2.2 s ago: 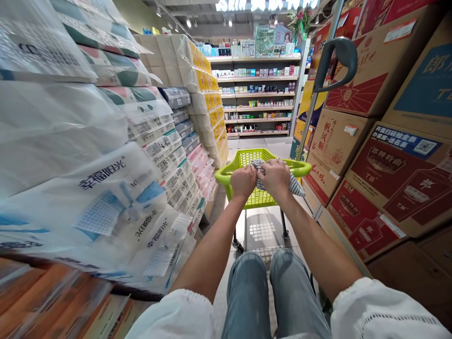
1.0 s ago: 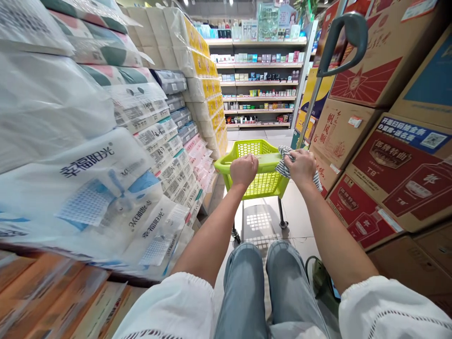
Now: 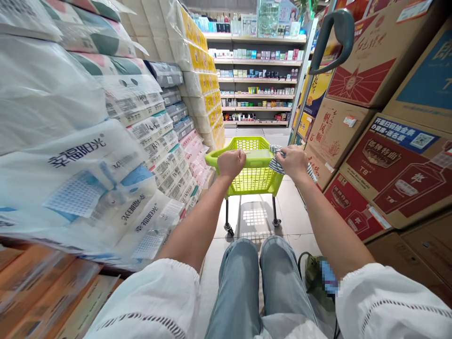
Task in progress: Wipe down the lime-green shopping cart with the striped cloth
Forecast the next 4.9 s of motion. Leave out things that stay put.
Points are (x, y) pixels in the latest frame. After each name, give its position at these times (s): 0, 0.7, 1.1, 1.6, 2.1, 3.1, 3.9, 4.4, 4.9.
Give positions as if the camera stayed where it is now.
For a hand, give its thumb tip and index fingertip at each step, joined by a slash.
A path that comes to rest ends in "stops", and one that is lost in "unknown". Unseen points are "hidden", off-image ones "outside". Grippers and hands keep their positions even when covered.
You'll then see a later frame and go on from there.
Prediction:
striped cloth: (288, 162) (288, 169) (278, 168) (292, 166) (275, 167) (290, 165) (275, 174) (270, 170) (261, 170)
left hand: (242, 150)/(240, 160) (259, 152)/(258, 157) (261, 153)/(261, 156) (260, 154)/(260, 156) (254, 155)/(255, 158) (254, 155)/(257, 156) (255, 156)/(254, 161) (256, 160)/(255, 170) (253, 161)/(251, 171)
right hand: (279, 153)/(280, 153) (278, 158)/(279, 157) (268, 160)/(270, 157) (290, 153)/(290, 154) (266, 160)/(268, 158) (285, 150)/(282, 154) (270, 170)/(268, 163) (269, 165)/(267, 162) (260, 167)/(259, 165)

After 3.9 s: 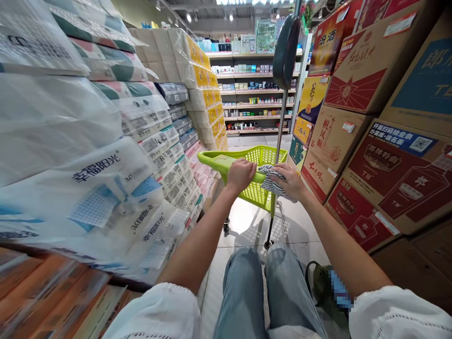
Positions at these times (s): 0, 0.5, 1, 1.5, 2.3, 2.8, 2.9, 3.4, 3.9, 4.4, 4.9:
lime-green shopping cart: (253, 181) (256, 179) (257, 180) (257, 180) (261, 179) (265, 180) (266, 180) (270, 183) (276, 186) (276, 188) (272, 188)
striped cloth: (276, 182) (271, 178) (262, 178) (270, 179) (274, 169) (267, 174) (265, 169) (260, 164) (259, 131) (255, 176) (257, 139)
left hand: (257, 165)/(255, 169) (258, 169)/(257, 178) (254, 170)/(254, 179) (256, 167)/(254, 179) (246, 168)/(243, 180) (253, 166)/(249, 174) (251, 167)/(248, 175) (244, 162)/(245, 171) (247, 102)/(248, 99) (246, 102)/(247, 103) (249, 104)/(252, 103)
right hand: (271, 178)/(269, 171) (270, 173)/(268, 170) (261, 175)/(261, 173) (270, 171)/(269, 170) (274, 162)/(276, 157) (257, 167)/(260, 165) (256, 159)/(258, 157) (253, 151)/(253, 151) (250, 118)/(250, 115) (244, 165)/(246, 163) (246, 117)/(246, 113)

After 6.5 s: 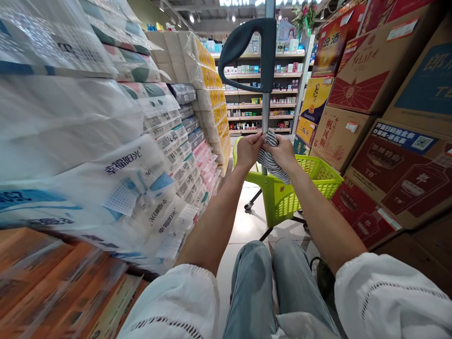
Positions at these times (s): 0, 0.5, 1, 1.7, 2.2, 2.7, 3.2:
striped cloth: (272, 155) (270, 174) (268, 174) (275, 179) (284, 177) (283, 179) (271, 176)
right hand: (263, 145)/(265, 144) (262, 163)/(265, 162) (265, 172)/(267, 171) (267, 173)/(268, 170) (279, 172)/(280, 170) (276, 175)/(279, 170) (266, 182)/(265, 171)

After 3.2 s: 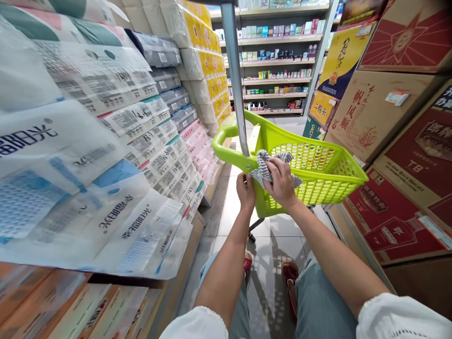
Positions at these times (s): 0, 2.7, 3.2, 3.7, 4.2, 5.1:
lime-green shopping cart: (288, 169) (275, 168) (274, 168) (274, 169) (275, 167) hidden
striped cloth: (273, 169) (253, 184) (260, 173) (258, 183) (253, 184) (260, 189)
left hand: (250, 174)/(251, 173) (239, 172)/(248, 169) (253, 187)/(243, 166) (250, 186)/(245, 166) (237, 171)/(244, 167) unknown
right hand: (265, 177)/(264, 162) (254, 184)/(254, 175) (270, 170)/(278, 159) (258, 181)/(265, 169) (250, 191)/(247, 185) (256, 193)/(254, 189)

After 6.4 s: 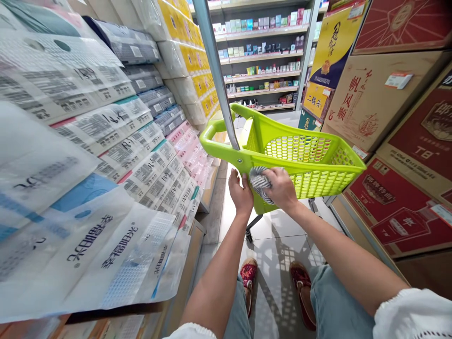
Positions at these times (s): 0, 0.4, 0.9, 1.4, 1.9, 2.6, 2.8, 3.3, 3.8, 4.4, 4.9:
lime-green shopping cart: (283, 163) (287, 164) (291, 162) (290, 166) (286, 167) (278, 167) (275, 167) (270, 168) stops
striped cloth: (264, 184) (268, 155) (295, 164) (279, 166) (275, 168) (285, 172) (263, 169) (289, 175) (272, 174) (273, 175) (290, 175)
left hand: (245, 175)/(238, 167) (260, 156)/(261, 145) (267, 155)/(267, 151) (266, 159)/(265, 159) (263, 159)/(260, 162) (254, 159)/(251, 163) (250, 160)/(248, 164) (244, 162)/(245, 163) (257, 165)/(257, 168) (259, 166)/(259, 169) (258, 174)/(262, 165)
right hand: (263, 183)/(263, 173) (260, 151)/(262, 148) (291, 155)/(295, 156) (274, 159)/(277, 156) (271, 159)/(276, 158) (279, 162)/(284, 160) (253, 161)/(258, 155) (284, 165)/(289, 165) (266, 165)/(271, 162) (268, 165)/(273, 163) (286, 167)/(291, 165)

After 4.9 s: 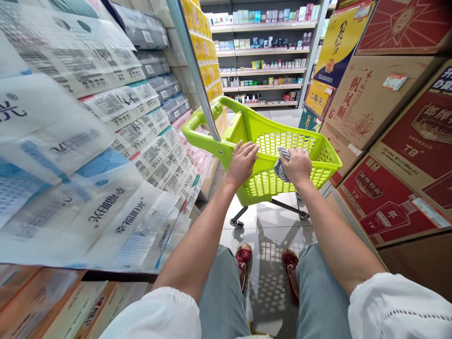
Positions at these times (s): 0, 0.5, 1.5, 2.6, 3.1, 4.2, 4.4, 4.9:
striped cloth: (287, 164) (284, 161) (276, 192) (277, 188) (272, 180) (275, 193) (278, 188) (275, 180)
left hand: (257, 160)/(262, 152) (255, 191)/(257, 181) (253, 185)/(255, 182) (252, 184)/(253, 183) stops
right hand: (283, 156)/(288, 155) (277, 166)/(284, 155) (263, 197)/(260, 196) (262, 190)/(260, 189) (263, 184)/(262, 181) (263, 196)/(260, 196) (263, 191)/(261, 189) (266, 184)/(263, 181)

